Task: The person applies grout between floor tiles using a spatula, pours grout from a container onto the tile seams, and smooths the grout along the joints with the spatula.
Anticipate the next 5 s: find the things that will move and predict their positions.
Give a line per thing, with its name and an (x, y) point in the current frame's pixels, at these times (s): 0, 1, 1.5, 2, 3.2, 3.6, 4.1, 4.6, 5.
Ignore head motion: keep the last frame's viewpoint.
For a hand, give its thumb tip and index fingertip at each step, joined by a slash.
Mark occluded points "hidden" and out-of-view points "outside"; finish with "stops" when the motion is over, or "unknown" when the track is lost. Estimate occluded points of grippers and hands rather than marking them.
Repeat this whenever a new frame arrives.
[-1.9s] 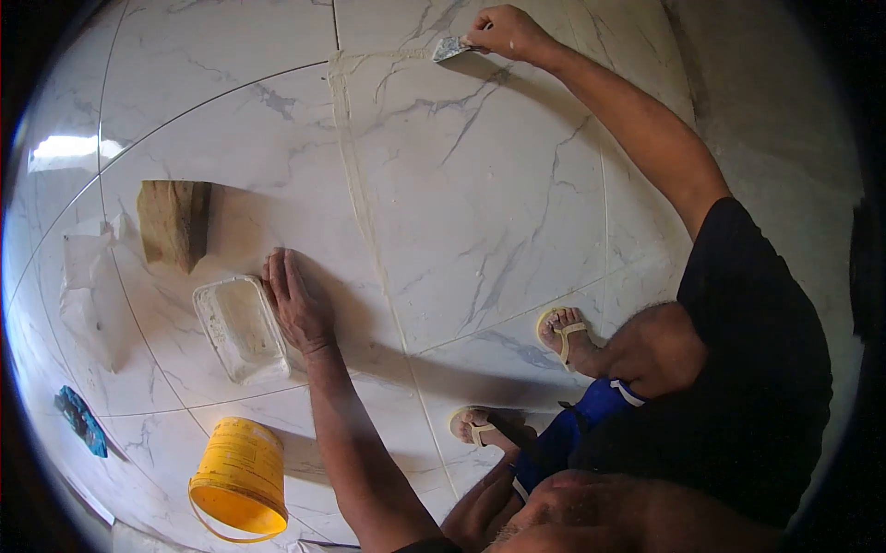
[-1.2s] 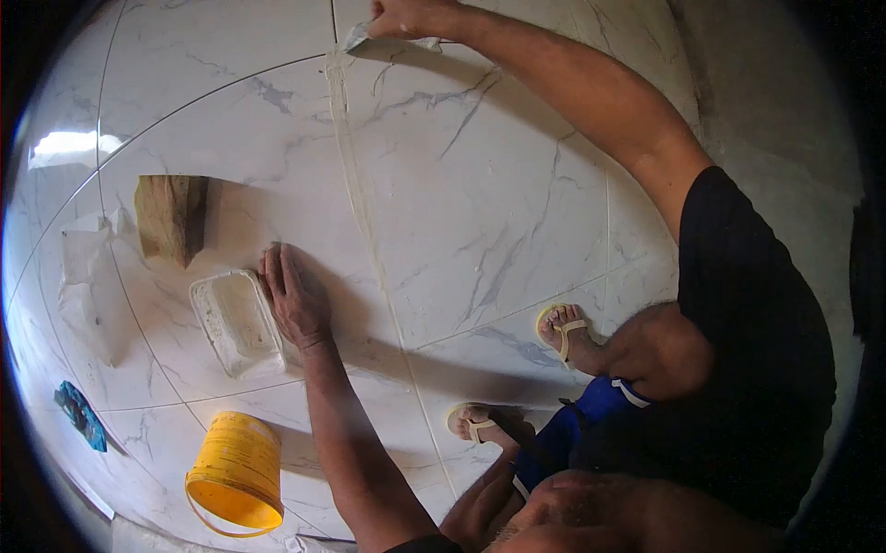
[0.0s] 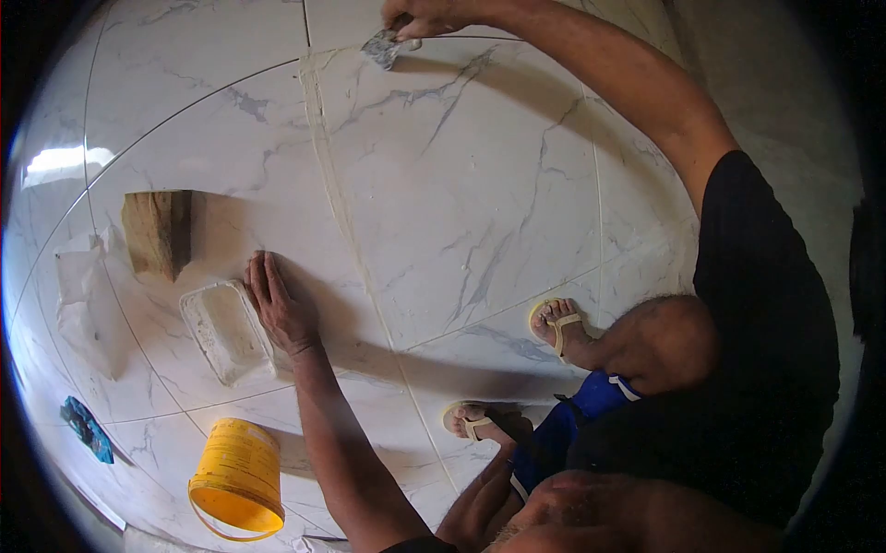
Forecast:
small metal spatula: (385, 46) (463, 29) (442, 25) (461, 36) (331, 44) (416, 32) (495, 36) (487, 34) (499, 30)
right hand: (404, 36)/(396, 25) (485, 22)/(479, 11) (453, 24)/(466, 11) (482, 32)/(479, 20) (358, 35)/(358, 29) (441, 26)/(442, 20) (513, 36)/(511, 26) (507, 33)/(502, 21) (521, 29)/(518, 19)

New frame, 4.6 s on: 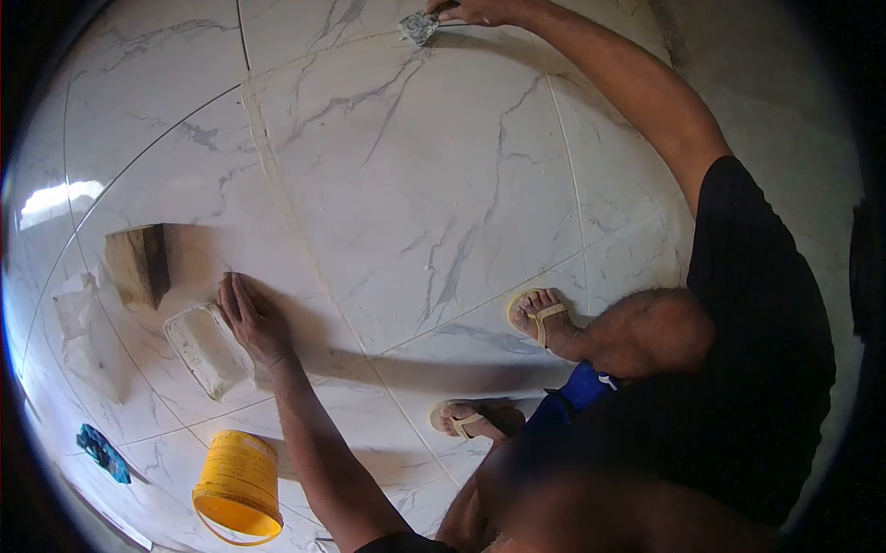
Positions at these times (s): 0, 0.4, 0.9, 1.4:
small metal spatula: (422, 25) (435, 18) (424, 28) (449, 12)
right hand: (442, 20)/(437, 8) (457, 13)/(455, 3) (445, 18)/(442, 6) (473, 11)/(469, 2)

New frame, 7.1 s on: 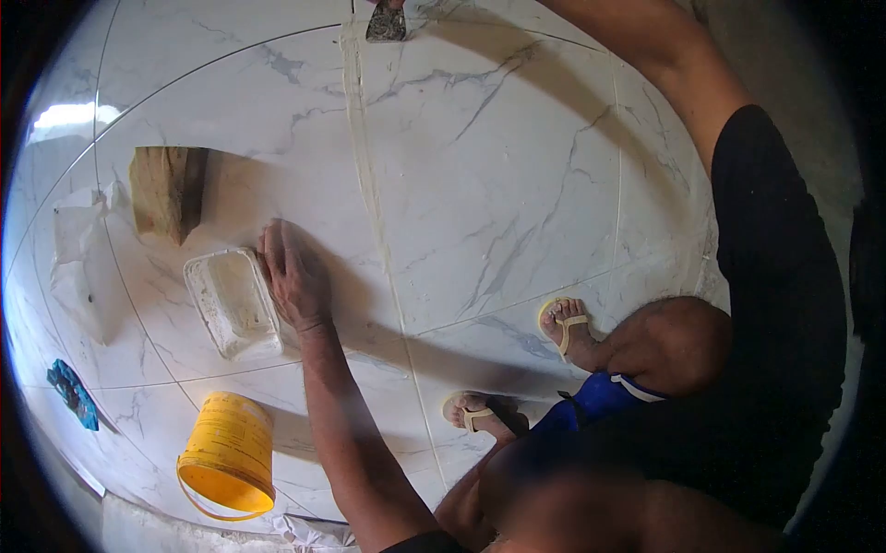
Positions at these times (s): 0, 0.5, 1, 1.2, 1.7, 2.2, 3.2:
small metal spatula: (386, 21) (403, 12) (421, 4) (428, 0) (546, 16) (568, 24) (566, 28)

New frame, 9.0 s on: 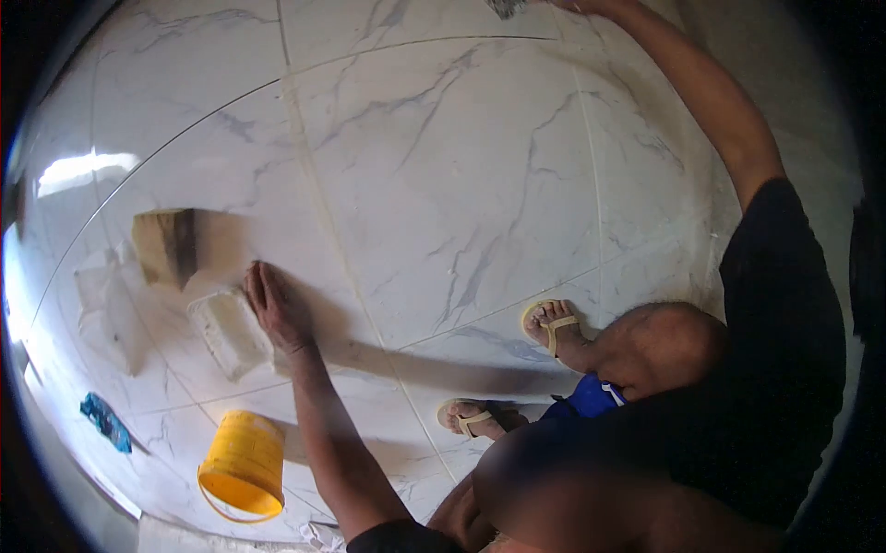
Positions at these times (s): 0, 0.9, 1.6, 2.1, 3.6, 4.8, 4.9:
small metal spatula: (507, 6) (284, 93) (289, 96) hidden (287, 134) (304, 146) (330, 163)
left hand: (276, 280)/(264, 263) (406, 433)/(388, 423) (461, 430)/(449, 418) unknown
right hand: (528, 4)/(528, 1) (296, 82)/(303, 83) (295, 88)/(300, 77) unknown

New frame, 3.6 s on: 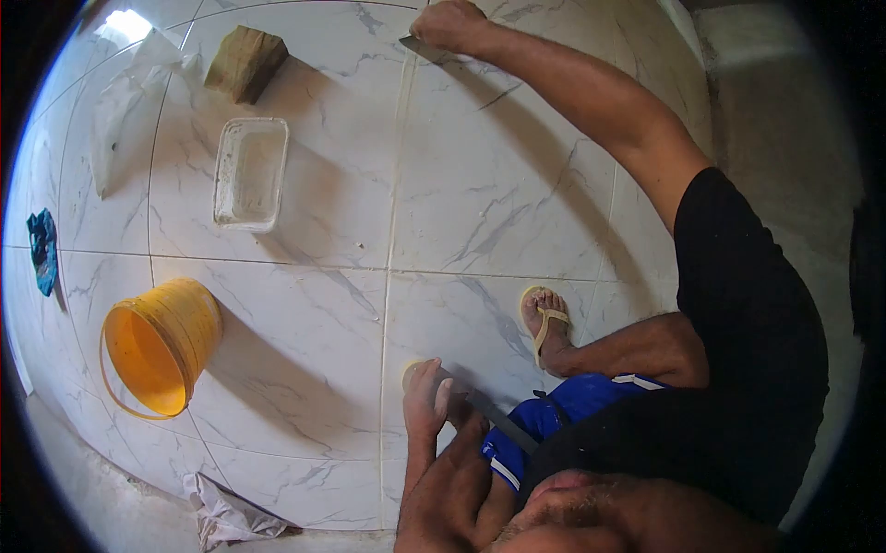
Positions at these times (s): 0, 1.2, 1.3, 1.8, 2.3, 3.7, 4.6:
small metal spatula: (411, 40) (421, 54) (435, 74) (427, 88) (413, 94) (409, 239) (455, 79)
left hand: (446, 380)/(437, 360) (452, 381)/(441, 360) (452, 381)/(441, 360) (454, 380)/(444, 359) (482, 379)/(476, 358) stops
right hand: (430, 32)/(430, 34) (442, 56)/(441, 55) (454, 72)/(453, 71) (446, 88)/(445, 86) (436, 98)/(435, 97) (428, 240)/(428, 237) (457, 81)/(457, 74)

